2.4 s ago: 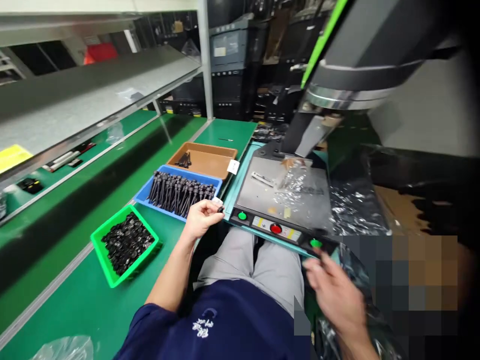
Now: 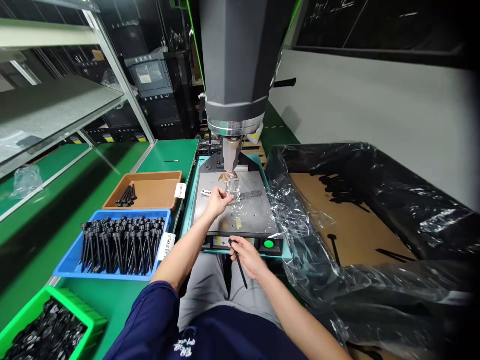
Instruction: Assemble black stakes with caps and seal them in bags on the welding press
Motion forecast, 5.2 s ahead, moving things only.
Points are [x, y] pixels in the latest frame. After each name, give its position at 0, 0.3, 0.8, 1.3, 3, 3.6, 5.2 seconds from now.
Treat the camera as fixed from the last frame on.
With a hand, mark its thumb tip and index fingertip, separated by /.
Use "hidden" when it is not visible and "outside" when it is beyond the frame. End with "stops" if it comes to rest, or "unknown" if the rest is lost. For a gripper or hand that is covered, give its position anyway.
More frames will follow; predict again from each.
black plastic stake: [239, 264] [224, 240] [239, 187] hidden hidden hidden hidden
left hand: [234, 195]/[224, 194] [235, 186]/[223, 187] [228, 184]/[219, 186] [224, 180]/[219, 180] [227, 190]/[226, 190] [200, 232]/[196, 221] [232, 208]/[226, 199]
right hand: [232, 243]/[230, 238] [220, 222]/[217, 220] [235, 187]/[236, 180] [227, 176]/[229, 172] unknown

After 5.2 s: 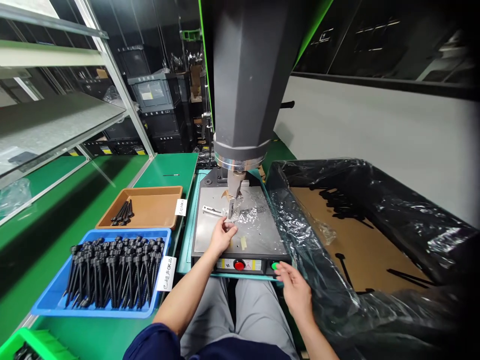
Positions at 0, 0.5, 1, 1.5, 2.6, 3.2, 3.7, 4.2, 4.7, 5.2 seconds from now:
black plastic stake: hidden hidden hidden hidden [228, 275] [138, 283] hidden hidden hidden hidden
clear plastic film: [245, 212] [245, 220] [245, 215] [250, 208] [239, 231] [239, 231] [239, 231] [255, 220] [261, 219] [257, 216]
left hand: [237, 227]/[229, 217] [244, 225]/[239, 216] [239, 216]/[235, 208] [228, 200]/[223, 194] [227, 291]/[229, 284] [148, 283]/[145, 282] [156, 287]/[158, 282] [236, 222]/[227, 213] [214, 212]/[211, 214] [197, 216]/[193, 220]
right hand: [280, 267]/[278, 263] [234, 235]/[231, 228] [235, 196]/[234, 189] [234, 199]/[239, 196] [226, 273]/[227, 257] [227, 281]/[225, 267] [253, 295]/[251, 288] [282, 274]/[285, 267] [284, 233]/[285, 229] [286, 219]/[285, 214]

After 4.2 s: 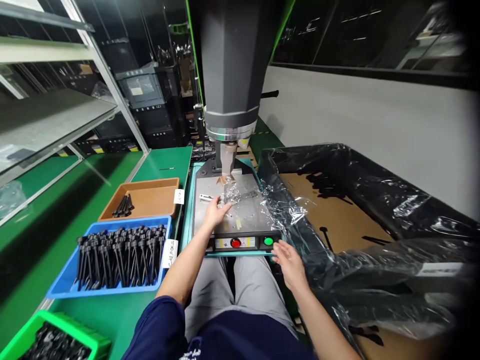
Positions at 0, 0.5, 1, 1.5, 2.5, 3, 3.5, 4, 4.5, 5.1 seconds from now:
clear plastic film: [247, 198] [252, 195] [248, 191] [235, 209] [227, 197] [240, 195] [241, 199] [224, 196] [224, 196] [227, 192]
left hand: [231, 205]/[223, 197] [211, 196]/[208, 199] [196, 201]/[193, 205] [204, 202]/[201, 202] [190, 208]/[186, 211] [217, 193]/[239, 204] [227, 188]/[227, 177] [204, 187]/[199, 176] [201, 205]/[201, 197] [204, 203]/[207, 188]
right hand: [274, 245]/[277, 241] [274, 210]/[276, 208] [275, 196]/[274, 192] [267, 208]/[265, 205] [264, 187]/[261, 185] [278, 182]/[274, 179] [281, 176]/[279, 175] [250, 170]/[250, 170] [251, 176]/[250, 179] [235, 162]/[234, 167]

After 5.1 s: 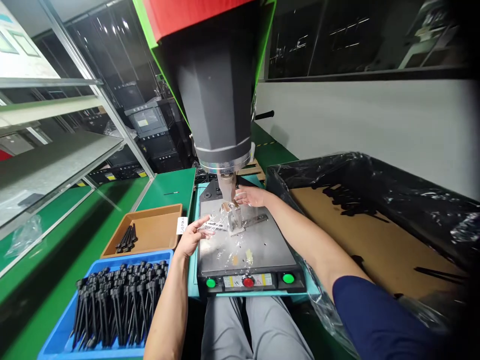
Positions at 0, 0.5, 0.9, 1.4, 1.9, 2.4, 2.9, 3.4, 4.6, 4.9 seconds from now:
left hand: [206, 236]/[209, 218] [195, 223]/[203, 212] [207, 204]/[209, 201] [204, 207]/[204, 203] [204, 204]/[204, 200] [204, 203]/[203, 197] [208, 210]/[204, 200] [211, 206]/[205, 195] [207, 223]/[204, 215] [203, 219]/[197, 220]
right hand: [238, 186]/[237, 191] [249, 190]/[244, 181] [247, 202]/[240, 198] [259, 191]/[260, 189] [258, 184]/[255, 187] [249, 189]/[250, 194] [253, 185]/[256, 187] [255, 187]/[252, 194] [255, 212]/[258, 211] [257, 216]/[259, 213]

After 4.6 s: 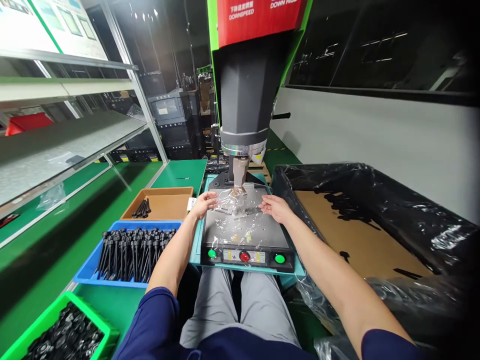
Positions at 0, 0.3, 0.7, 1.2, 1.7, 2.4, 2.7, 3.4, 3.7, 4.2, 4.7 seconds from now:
clear plastic film: [239, 213] [237, 210] [241, 209] [241, 209] [239, 211] [241, 210] [240, 208] [238, 208] [239, 208] [239, 207] [239, 201]
left hand: [217, 200]/[215, 195] [214, 197]/[207, 198] [220, 209]/[217, 201] [220, 203]/[218, 201] [210, 193]/[211, 192] [222, 196]/[218, 195] [220, 188]/[216, 190] [220, 190]/[217, 192] [222, 188]/[219, 189] [221, 189]/[219, 189] [221, 180]/[218, 180]
right hand: [260, 198]/[263, 197] [261, 200]/[264, 199] [262, 201]/[265, 200] [262, 202]/[265, 201] [263, 202]/[266, 202] [264, 202]/[267, 203] [265, 203]/[267, 203] [263, 205]/[266, 205] [263, 213]/[261, 208] [263, 190]/[261, 194] [260, 183]/[261, 183]

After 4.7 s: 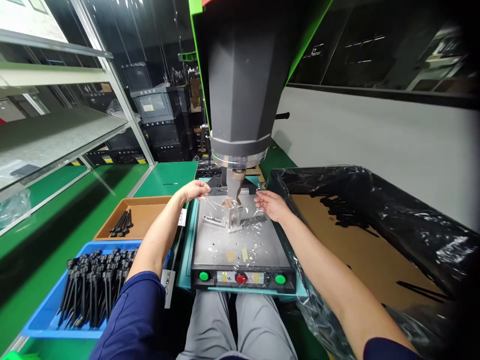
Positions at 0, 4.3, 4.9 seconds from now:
clear plastic film: [233, 215] [236, 226] [236, 226]
black plastic stake: hidden outside [244, 327]
small black cap: hidden [164, 327] [229, 290]
left hand: [212, 191]/[209, 191] [168, 339]/[167, 317] [231, 298]/[233, 279]
right hand: [256, 194]/[257, 194] outside [233, 303]/[234, 286]

